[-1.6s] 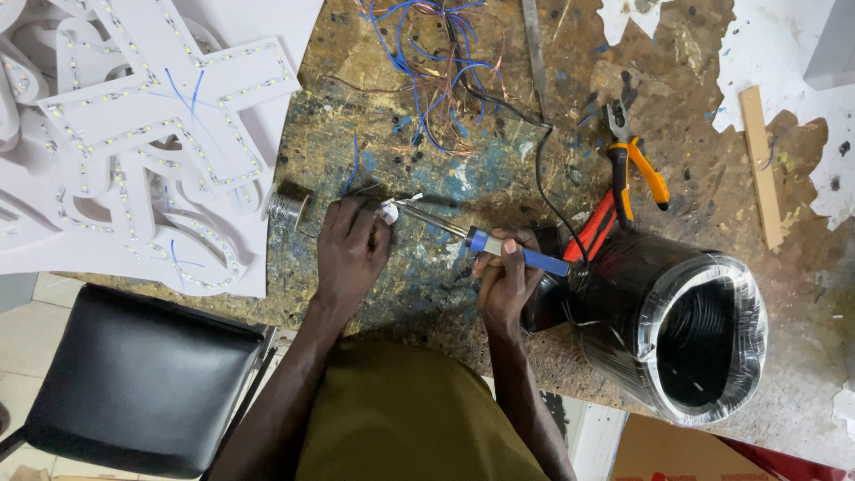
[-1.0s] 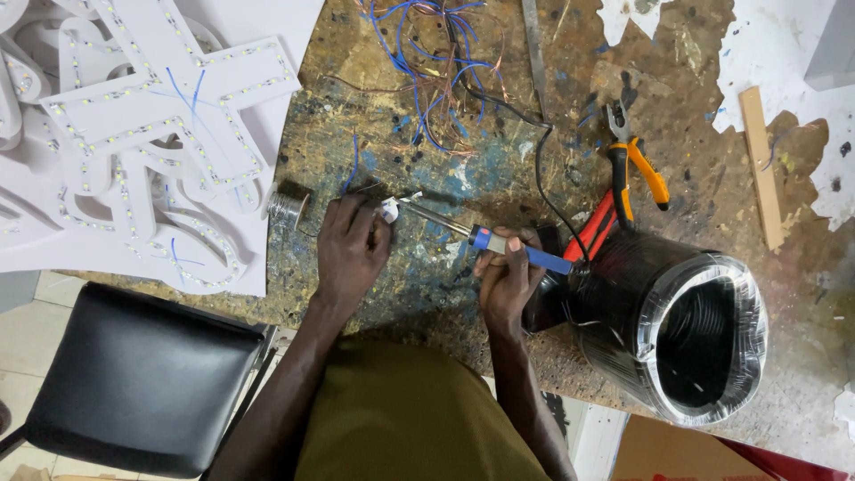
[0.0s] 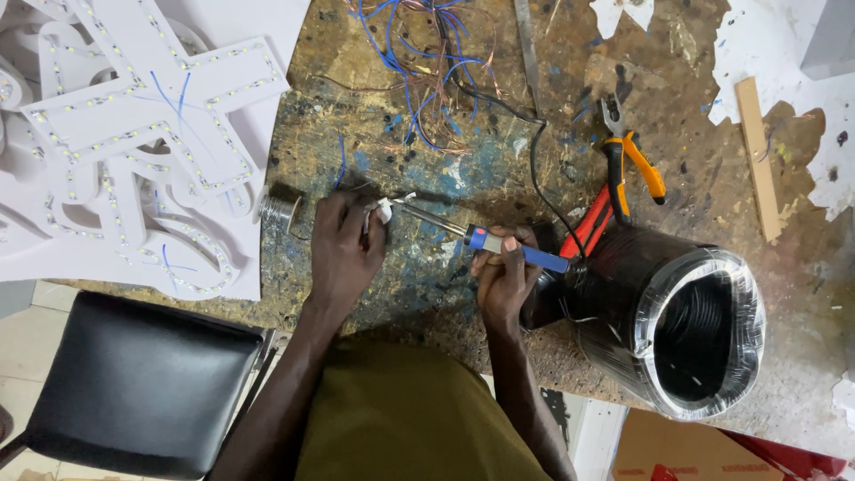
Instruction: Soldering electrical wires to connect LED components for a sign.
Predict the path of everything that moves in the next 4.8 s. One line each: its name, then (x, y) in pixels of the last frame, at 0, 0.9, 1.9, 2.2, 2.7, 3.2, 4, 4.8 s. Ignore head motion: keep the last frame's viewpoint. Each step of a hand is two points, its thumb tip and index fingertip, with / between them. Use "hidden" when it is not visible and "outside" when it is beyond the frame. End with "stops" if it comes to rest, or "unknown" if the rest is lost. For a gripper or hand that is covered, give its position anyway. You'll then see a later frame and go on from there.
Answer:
blue-handled soldering iron: (485, 240) (482, 242) (529, 217) (541, 212) (536, 216) (532, 219) (541, 214) (540, 224)
short thin copper wire: hidden hidden hidden hidden hidden hidden (401, 97) (377, 181)
tangle of blue and copper wires: (423, 64) (423, 64) (423, 64) (423, 64) (423, 64) (423, 64) (428, 40) (421, 71)
left hand: (374, 208)/(377, 209) (370, 213)/(372, 217) (386, 205)/(377, 205) (392, 141)/(394, 139) (390, 109)/(387, 93) (288, 117)/(273, 66) (378, 92)/(380, 94) (360, 185)/(373, 183)
right hand: (511, 243)/(500, 235) (509, 243)/(492, 234) (560, 215)/(536, 218) (567, 216)/(549, 202) (566, 220)/(546, 205) (563, 222)/(543, 209) (575, 222)/(553, 209) (574, 234)/(555, 216)

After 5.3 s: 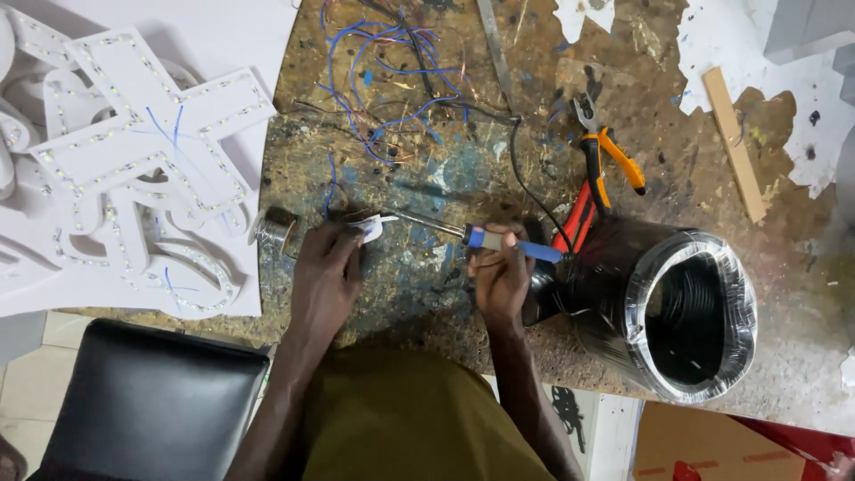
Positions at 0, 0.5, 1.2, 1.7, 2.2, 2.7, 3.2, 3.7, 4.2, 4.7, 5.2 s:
blue-handled soldering iron: (482, 238) (471, 250) (466, 250) (468, 248) (467, 248) (469, 247) (466, 248) (466, 246) (468, 247) stops
right hand: (513, 236)/(501, 230) (499, 250)/(482, 244) (490, 247)/(475, 242) (492, 246)/(477, 240) (491, 245)/(475, 240) (494, 244)/(478, 240) (491, 244)/(475, 241) (491, 243)/(476, 239) (493, 244)/(477, 241) (497, 241)/(481, 238) (500, 243)/(483, 238)

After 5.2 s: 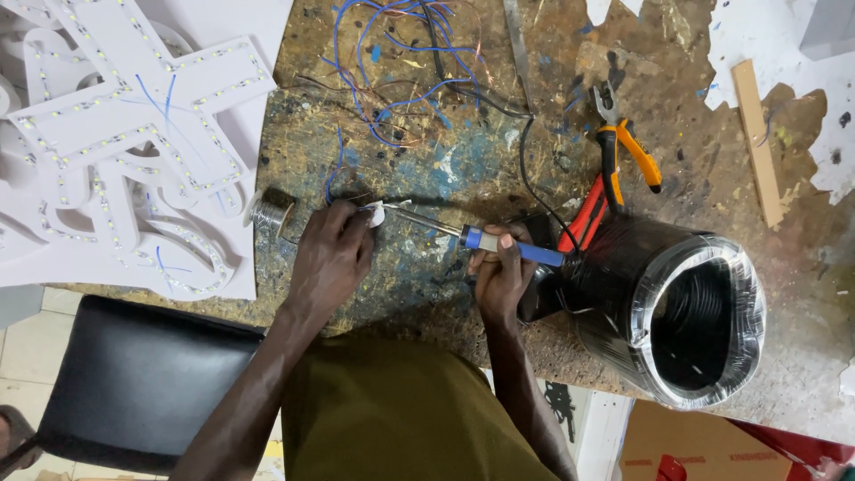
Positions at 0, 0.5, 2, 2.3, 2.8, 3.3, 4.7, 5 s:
blue-handled soldering iron: (480, 239) (501, 232) (508, 226) (490, 233) (479, 232) stops
right hand: (508, 239)/(489, 233) (532, 230)/(519, 225) (535, 223)/(520, 216) (517, 225)/(503, 222) (504, 231)/(500, 230) (503, 225)/(492, 223) stops

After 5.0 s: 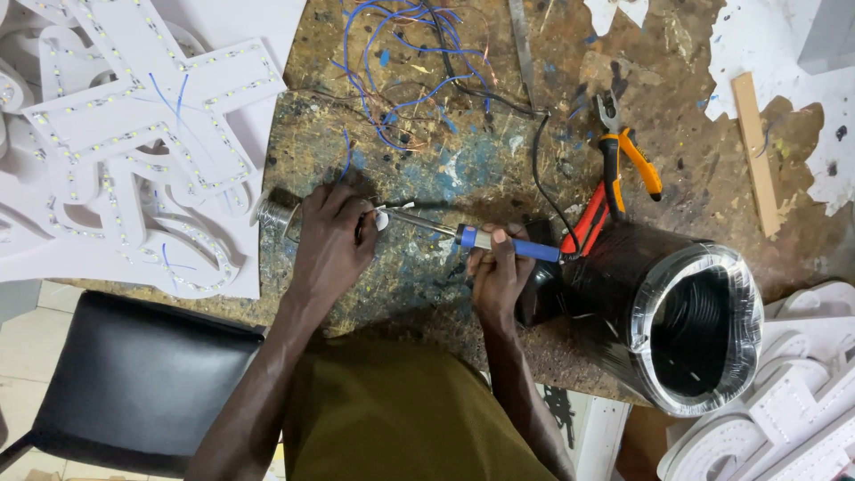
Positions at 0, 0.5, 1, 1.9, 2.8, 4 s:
blue-handled soldering iron: (474, 237) (478, 236) (482, 234) (552, 211) (523, 224) (583, 208)
left hand: (369, 213)/(368, 218) (371, 216)/(368, 218) (372, 216)/(365, 221) (372, 212)/(365, 225) (373, 224)/(370, 219) (383, 233)/(385, 191)
right hand: (503, 232)/(491, 229) (503, 233)/(489, 231) (507, 231)/(497, 230) (579, 213)/(564, 210) (551, 220)/(531, 214) (627, 191)/(589, 221)

